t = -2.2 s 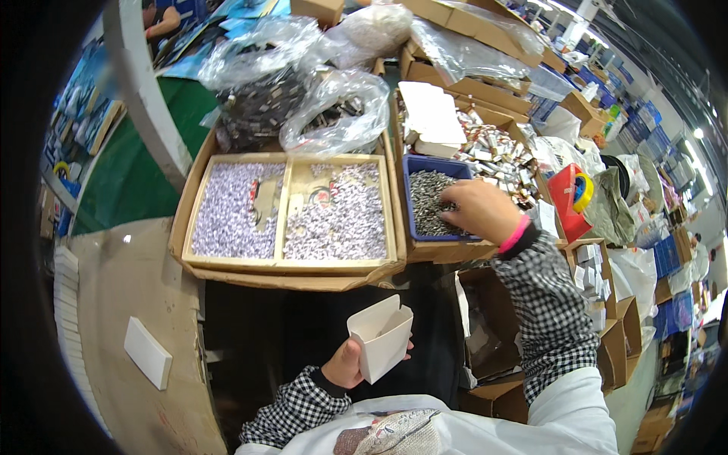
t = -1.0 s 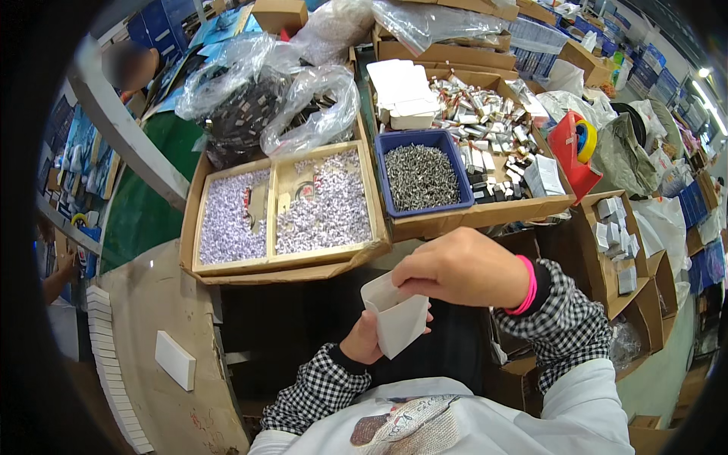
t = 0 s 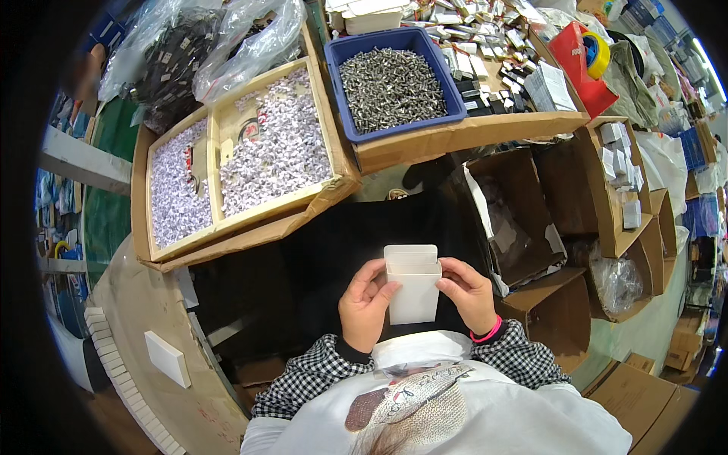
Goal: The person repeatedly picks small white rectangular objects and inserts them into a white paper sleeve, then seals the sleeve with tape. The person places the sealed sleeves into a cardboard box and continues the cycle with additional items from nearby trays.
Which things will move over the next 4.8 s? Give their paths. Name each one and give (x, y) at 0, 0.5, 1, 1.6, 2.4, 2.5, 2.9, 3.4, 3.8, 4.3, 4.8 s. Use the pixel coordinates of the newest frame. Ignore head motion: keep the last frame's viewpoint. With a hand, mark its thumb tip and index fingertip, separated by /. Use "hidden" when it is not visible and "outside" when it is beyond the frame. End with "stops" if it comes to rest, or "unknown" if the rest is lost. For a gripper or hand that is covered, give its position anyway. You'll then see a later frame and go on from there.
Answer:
small white paper box: (412, 287) (411, 304) (415, 308) (424, 314) (432, 314) (425, 309) (421, 309) (423, 313) (421, 313) (421, 305) (432, 302)
left hand: (398, 288)/(382, 258) (394, 296)/(396, 290) (405, 303)/(408, 283) (425, 313)/(424, 283) (426, 310)/(428, 288) (418, 304)/(418, 283) (408, 301)/(407, 282) (410, 309)/(411, 291) (410, 310)/(411, 289) (414, 302)/(405, 269) (440, 328)/(417, 271)
right hand: (436, 286)/(435, 262) (435, 299)/(434, 289) (440, 297)/(431, 287) (441, 307)/(430, 289) (449, 301)/(439, 286) (451, 296)/(441, 280) (447, 292)/(438, 278) (452, 304)/(443, 292) (443, 305)/(438, 292) (434, 293)/(428, 274) (442, 294)/(432, 263)

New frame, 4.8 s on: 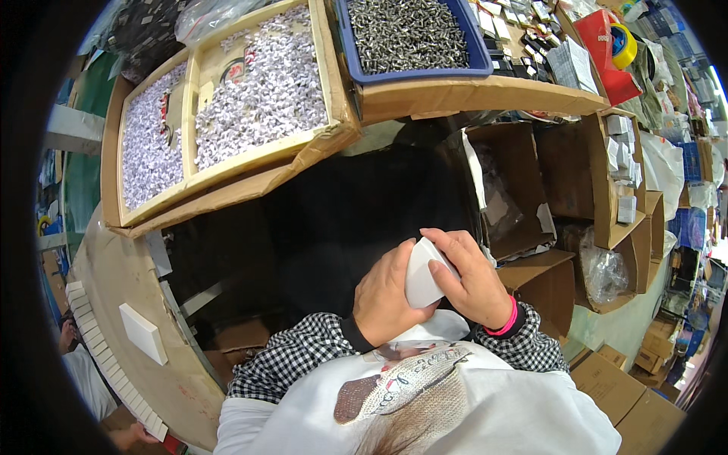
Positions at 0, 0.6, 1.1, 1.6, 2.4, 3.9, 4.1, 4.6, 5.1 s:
piece of clear tape: hidden hidden hidden hidden (632, 71) (427, 251) (424, 265) (419, 268) hidden
left hand: (431, 302)/(410, 239) (427, 296)/(404, 236) (395, 270)/(401, 249) (404, 278)/(410, 267) (397, 267)/(400, 257) (407, 280)/(406, 253) (406, 282)/(405, 251) (408, 286)/(414, 250) (416, 280)/(416, 268)
right hand: (438, 267)/(429, 232) (421, 271)/(417, 234) (432, 268)/(423, 253) (492, 224)/(485, 214) (641, 76)/(627, 70) (439, 263)/(439, 235) (430, 270)/(433, 240) (427, 272)/(430, 243) (419, 289)/(417, 265)

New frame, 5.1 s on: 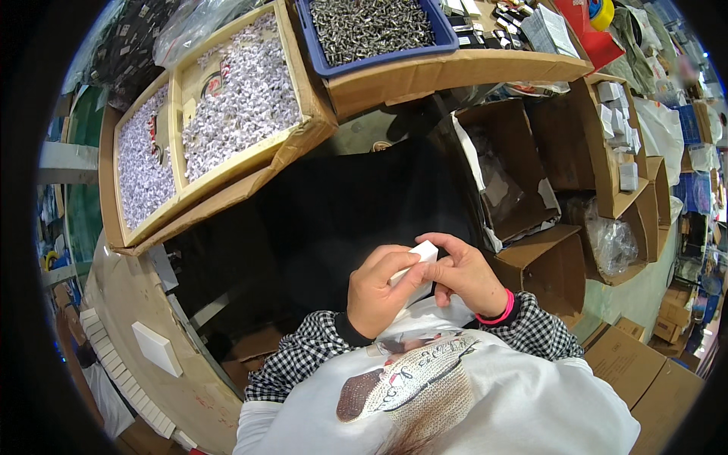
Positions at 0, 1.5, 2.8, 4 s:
small white paper box: (416, 264) (141, 362) stops
small white paper box: hidden hidden (296, 230) (384, 188)
left hand: (415, 267)/(413, 255) (319, 234)/(334, 226) (310, 350)/(332, 155) (376, 224)/(336, 178)
right hand: (419, 276)/(417, 252) (190, 338)/(186, 323) (405, 201)/(404, 206) (418, 193)/(407, 158)

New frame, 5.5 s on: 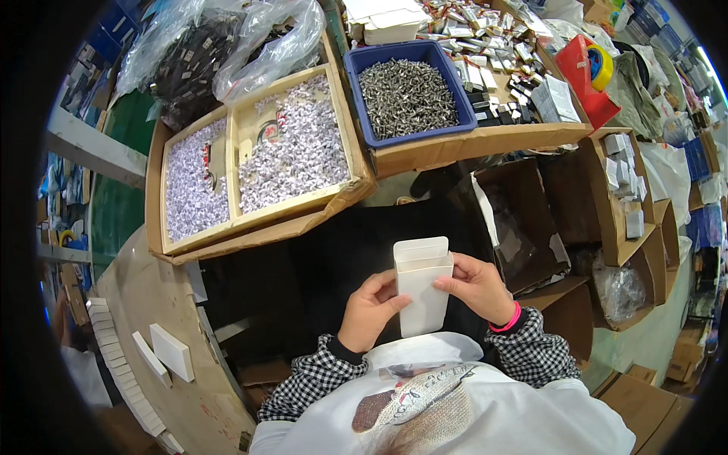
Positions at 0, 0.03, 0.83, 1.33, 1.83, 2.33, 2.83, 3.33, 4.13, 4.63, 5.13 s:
small white paper box: (423, 288) (423, 289) (416, 301) (417, 303) (425, 315) (435, 264) (435, 269) (427, 263) (414, 307) stops
left hand: (408, 300)/(402, 265) (408, 301)/(399, 265) (397, 295)/(398, 279) (398, 288)/(400, 262) (419, 298)/(413, 276) (444, 285)/(417, 230) (439, 288)/(417, 240) (435, 283)/(413, 236) (403, 288)/(399, 267) stops
right hand: (436, 283)/(429, 257) (435, 282)/(428, 257) (435, 286)/(435, 275) (435, 284)/(432, 262) (444, 298)/(441, 286) (448, 257)/(445, 239) (451, 255)/(449, 237) (443, 268)/(442, 247) (425, 281)/(424, 263) (420, 284)/(415, 270) (537, 183)/(530, 177)

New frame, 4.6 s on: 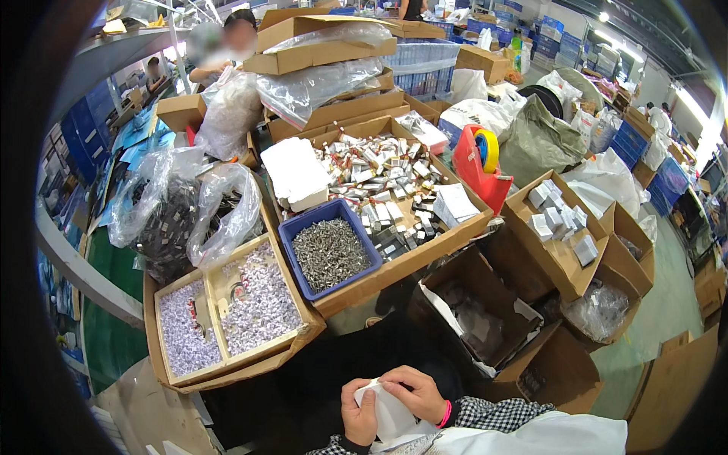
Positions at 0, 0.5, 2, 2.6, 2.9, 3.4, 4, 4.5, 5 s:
small white paper box: (387, 409) (386, 407) (388, 407) (387, 405) (388, 406) (379, 404) (379, 401) (383, 408) (385, 393)
piece of clear tape: hidden hidden (503, 183) (501, 187) (498, 195) (394, 376) (382, 388) hidden hidden
left hand: (373, 392)/(368, 384) (374, 391)/(367, 380) (376, 389)/(368, 379) (377, 390)/(368, 381) (383, 394)/(369, 383) (376, 396)/(363, 383) (383, 401)/(365, 382) (365, 395)/(368, 390) (381, 391)/(352, 358)
right hand: (385, 386)/(380, 377) (454, 280)/(448, 277) (510, 189)/(506, 189) (506, 192)/(502, 190) (503, 199)/(499, 197) (396, 378)/(393, 357) (388, 386)/(389, 373) (380, 400)/(385, 386) (391, 393)/(408, 392)

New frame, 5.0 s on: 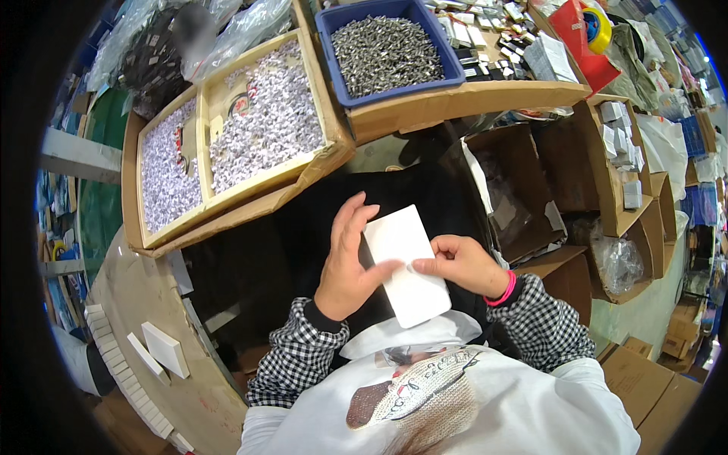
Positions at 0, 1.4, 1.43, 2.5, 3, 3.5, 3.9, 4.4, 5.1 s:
small white paper box: (407, 266) (422, 258) (422, 257) (410, 256) (418, 259) (402, 266) (380, 249) (386, 259) (386, 270)
folded paper leaflet: hidden (554, 35) (552, 33) (481, 24) (472, 64) (476, 50) (463, 54) (432, 261) (384, 265)
small black USB charger: hidden hidden hidden hidden hidden hidden (438, 40) (392, 232) (383, 251)
left hand: (405, 263)/(379, 209) (408, 275)/(428, 240) (409, 277)/(428, 240) (396, 275)/(421, 238) (406, 275)/(431, 238) (389, 274)/(414, 235) (337, 250)/(401, 218) (345, 257)/(410, 229) (365, 276)/(414, 248)
right hand: (414, 267)/(429, 269) (573, 33)/(571, 26) (569, 29)/(567, 20) (479, 24)/(480, 23) (466, 67)/(475, 60) (476, 49)/(482, 41) (469, 56)/(460, 40) (432, 250)/(418, 237) (405, 265)/(393, 249)

